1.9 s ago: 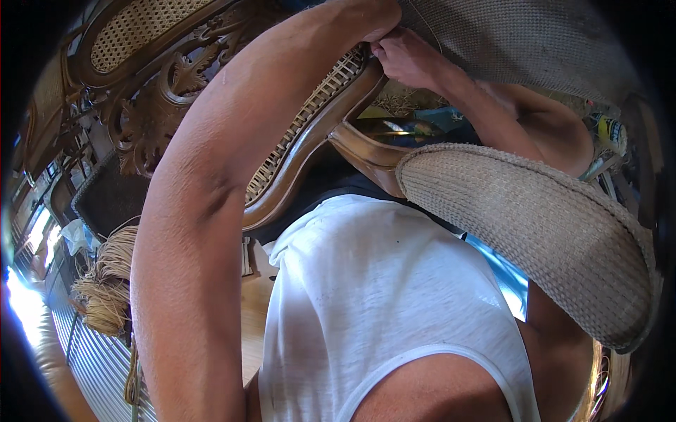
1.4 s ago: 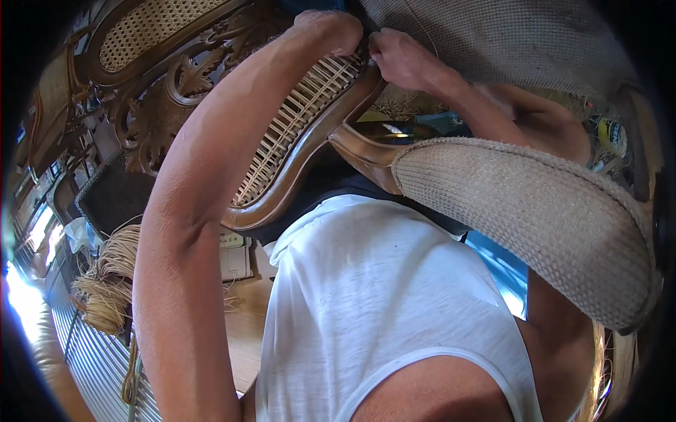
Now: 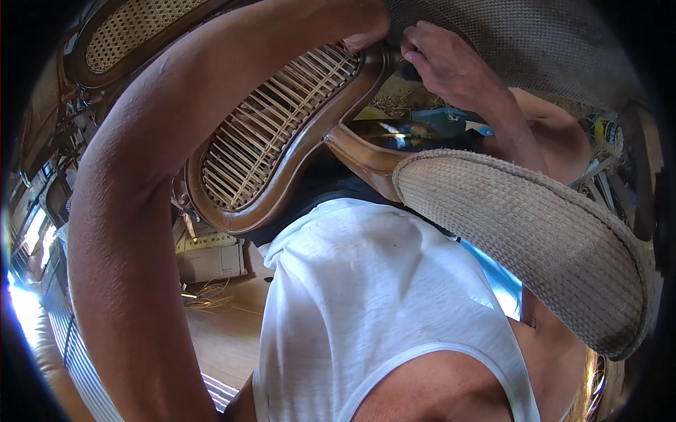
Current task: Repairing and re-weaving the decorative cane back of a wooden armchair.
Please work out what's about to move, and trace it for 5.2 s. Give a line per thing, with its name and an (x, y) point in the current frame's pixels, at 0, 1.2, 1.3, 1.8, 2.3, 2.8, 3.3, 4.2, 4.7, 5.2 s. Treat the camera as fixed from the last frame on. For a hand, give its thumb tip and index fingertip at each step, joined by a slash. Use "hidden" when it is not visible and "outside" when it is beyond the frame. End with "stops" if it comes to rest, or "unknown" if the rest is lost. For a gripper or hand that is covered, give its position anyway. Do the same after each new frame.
long thin cane strand: hidden (461, 33) (457, 30) (436, 27) (437, 27) (437, 27) (438, 26) (438, 25) (441, 24) (446, 25)
left hand: (346, 38)/(347, 40) (336, 60)/(340, 54) (334, 66)/(338, 61) (340, 66)/(334, 59) (335, 60)/(327, 58) (339, 58)/(328, 58) (342, 62)/(331, 63) (339, 63)/(328, 62) (342, 64)/(329, 65) (341, 70)/(337, 68)
right hand: (410, 51)/(412, 52) (396, 45)/(395, 40) (389, 44)/(390, 39) (363, 51)/(363, 45) (363, 50)/(364, 46) (361, 49)/(360, 46) (362, 52)/(359, 46) (361, 53)/(361, 48) (362, 52)/(368, 48) (361, 51)/(369, 48)

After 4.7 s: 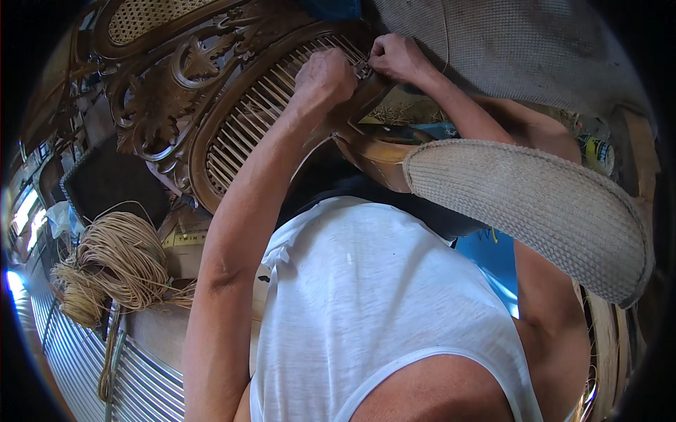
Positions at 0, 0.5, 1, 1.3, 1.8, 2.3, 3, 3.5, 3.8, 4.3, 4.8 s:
left hand: (352, 69)/(339, 70) (351, 74)/(347, 72) (356, 72)/(343, 71) (348, 65)/(337, 69) (346, 64)/(337, 60) (340, 61)/(324, 56) (334, 65)/(330, 61) (342, 64)/(331, 61) stops

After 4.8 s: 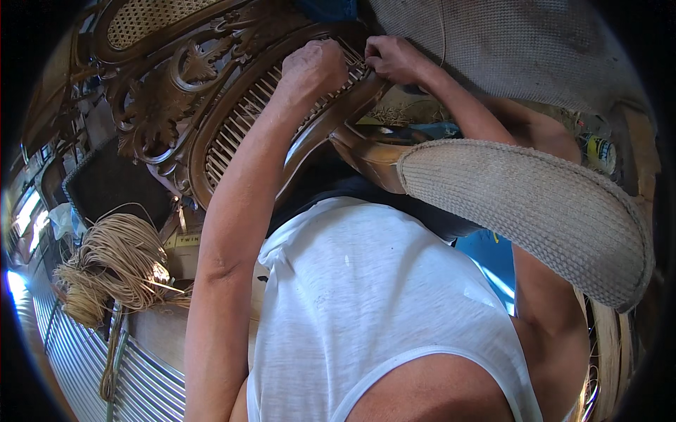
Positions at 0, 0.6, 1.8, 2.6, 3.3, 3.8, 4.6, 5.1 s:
long thin cane strand: (444, 42) (444, 42) (451, 43) (480, 76) (485, 83) (485, 84) (492, 84) (474, 76)
small pointed metal blade: hidden hidden (358, 55) (328, 87) (292, 120) (290, 123) (330, 72) hidden
left hand: (344, 67)/(330, 62) (343, 66)/(330, 60) (354, 74)/(346, 68) (326, 107)/(314, 104) (295, 134)/(288, 137) (300, 129)/(293, 132) (314, 74)/(315, 74) (334, 60)/(334, 58)
right hand: (368, 59)/(370, 57) (372, 61)/(374, 57) (375, 62)/(374, 56) (373, 59)/(371, 56) (378, 60)/(375, 59) (358, 52)/(353, 45) (357, 39)/(353, 37) (373, 50)/(367, 45)

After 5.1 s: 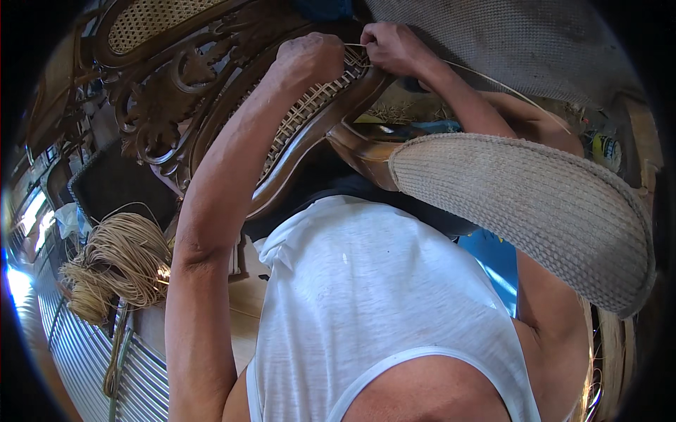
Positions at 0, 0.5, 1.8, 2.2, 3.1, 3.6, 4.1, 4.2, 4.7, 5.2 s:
left hand: (332, 60)/(332, 58) (328, 58)/(332, 57) (335, 55)/(337, 53) (347, 49)/(339, 49) (344, 48)/(337, 50) (348, 48)/(341, 49) (346, 52)/(338, 53) (346, 52)/(339, 52) (348, 53)/(341, 54) (331, 46)/(326, 49)

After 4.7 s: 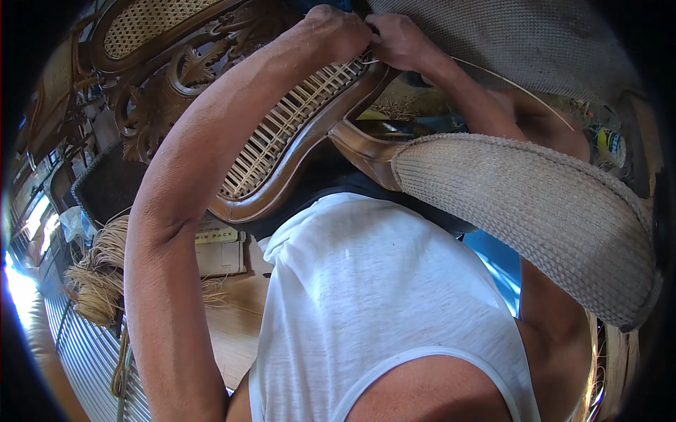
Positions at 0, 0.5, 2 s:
left hand: (349, 49)/(342, 50) (331, 42)/(327, 45) (314, 50)/(323, 39)

